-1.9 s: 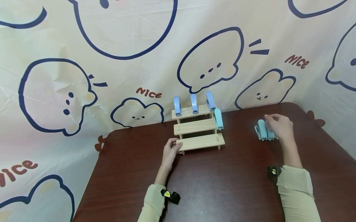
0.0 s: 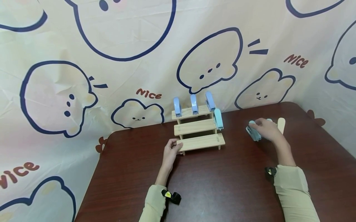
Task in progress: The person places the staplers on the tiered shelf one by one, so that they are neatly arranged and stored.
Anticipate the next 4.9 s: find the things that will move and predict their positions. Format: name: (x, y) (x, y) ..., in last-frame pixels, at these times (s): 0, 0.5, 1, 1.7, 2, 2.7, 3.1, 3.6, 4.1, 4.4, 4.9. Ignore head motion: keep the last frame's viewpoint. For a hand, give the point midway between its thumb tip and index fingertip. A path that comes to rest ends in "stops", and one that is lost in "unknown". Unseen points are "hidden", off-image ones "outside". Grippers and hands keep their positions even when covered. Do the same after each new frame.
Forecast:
teal stapler: (254, 132) (252, 131) (252, 132) (254, 128) (253, 126) (253, 121) (252, 118) (248, 116) (246, 115) (245, 114) (242, 111)
right hand: (250, 123) (248, 127) (249, 128) (254, 122) (254, 120) (254, 113) (253, 111) (250, 109) (249, 107) (248, 107) (245, 104)

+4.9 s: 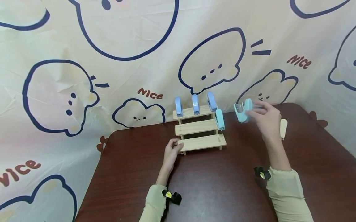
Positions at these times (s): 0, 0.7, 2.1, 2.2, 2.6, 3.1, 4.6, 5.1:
teal stapler: (244, 112) (229, 109) (205, 125) (205, 125) (202, 123) stops
right hand: (247, 105) (230, 103) (202, 119) (201, 120) (199, 123) (199, 122) (257, 109) (269, 111)

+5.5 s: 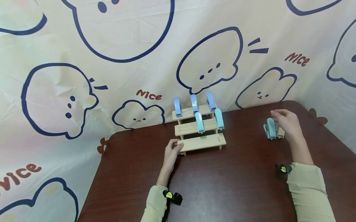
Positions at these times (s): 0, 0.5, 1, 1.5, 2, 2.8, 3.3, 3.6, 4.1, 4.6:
teal stapler: (270, 129) (269, 129) (262, 132) (261, 132) (260, 132) stops
right hand: (271, 110) (268, 114) (258, 122) (258, 123) (257, 123) (255, 126) (255, 126) (256, 124) (255, 126) (252, 127)

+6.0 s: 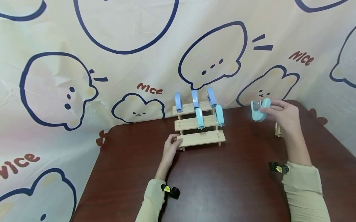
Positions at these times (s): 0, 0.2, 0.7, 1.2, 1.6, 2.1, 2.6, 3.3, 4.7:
teal stapler: (260, 112) (256, 109) (242, 103) (235, 104) (229, 104) (219, 107) (212, 107) (204, 108) (186, 119)
right hand: (259, 104) (256, 101) (243, 95) (235, 95) (231, 96) (220, 100) (213, 99) (205, 101) (184, 113)

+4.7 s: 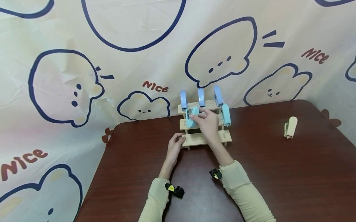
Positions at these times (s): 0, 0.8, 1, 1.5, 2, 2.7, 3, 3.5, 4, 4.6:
right hand: (190, 112) (187, 116) (187, 116) (185, 117) (184, 118) (185, 117) (185, 117) (187, 116) (210, 110) (251, 99)

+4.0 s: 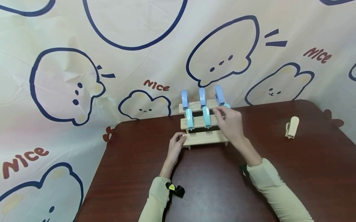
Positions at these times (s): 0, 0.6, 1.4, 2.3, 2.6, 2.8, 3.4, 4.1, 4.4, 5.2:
right hand: (211, 109) (252, 98) (286, 94) (296, 103) (294, 107) (293, 109) (297, 113) (291, 120) (290, 122) (292, 118)

